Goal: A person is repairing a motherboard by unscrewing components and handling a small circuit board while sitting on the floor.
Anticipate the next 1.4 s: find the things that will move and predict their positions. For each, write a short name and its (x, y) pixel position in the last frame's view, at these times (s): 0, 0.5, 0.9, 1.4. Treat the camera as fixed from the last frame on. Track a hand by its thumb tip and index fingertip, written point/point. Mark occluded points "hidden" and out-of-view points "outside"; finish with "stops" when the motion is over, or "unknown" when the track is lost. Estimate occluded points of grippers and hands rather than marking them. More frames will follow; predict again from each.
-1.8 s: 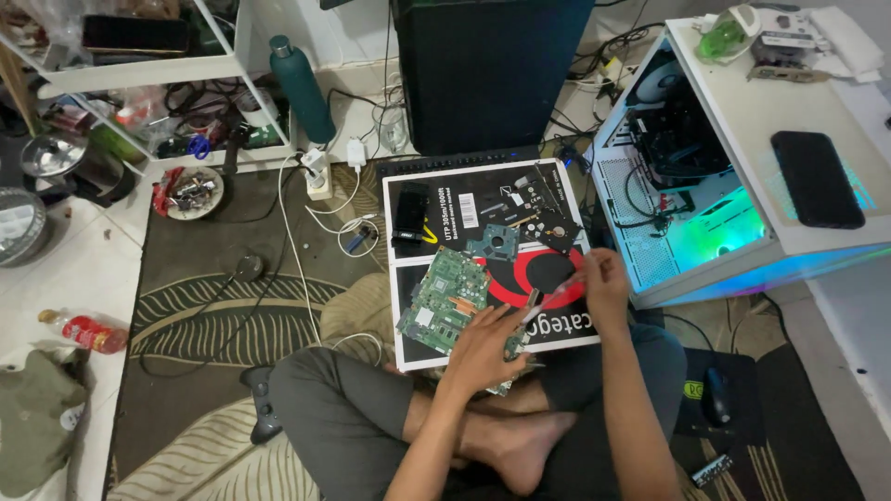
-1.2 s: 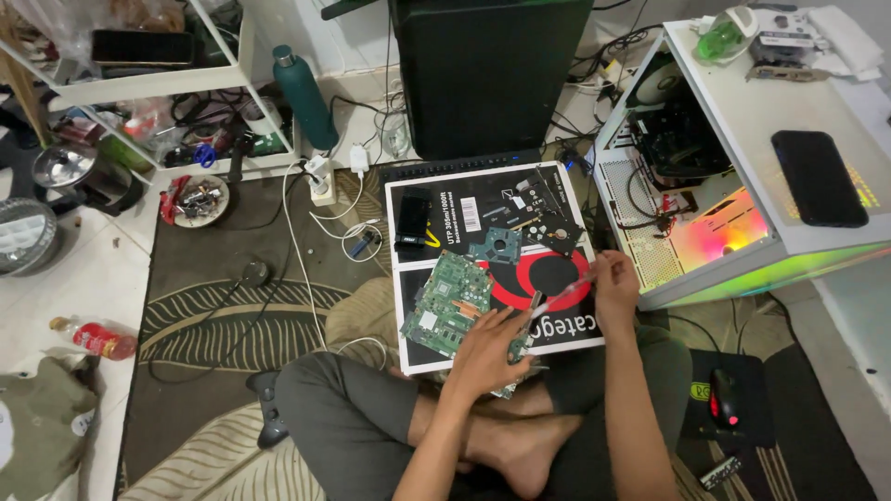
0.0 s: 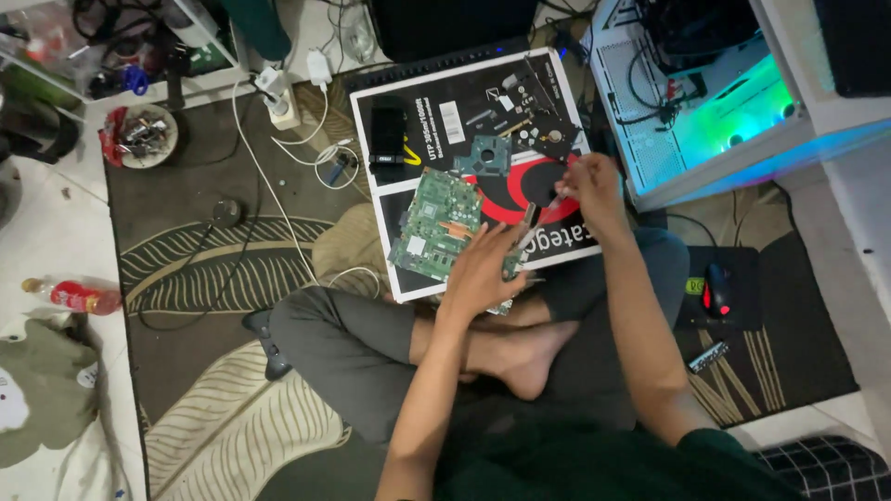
large green motherboard: (447, 234) (453, 240) (456, 235) (470, 220)
small red-handled screwdriver: (551, 207) (569, 219) (587, 227) (581, 230)
left hand: (527, 274)/(524, 225) (527, 285)/(529, 236) (518, 292)/(532, 248) (515, 289)/(531, 251)
right hand: (577, 164)/(577, 162) (601, 177)/(599, 184) (629, 191)/(632, 193) (609, 212)/(622, 206)

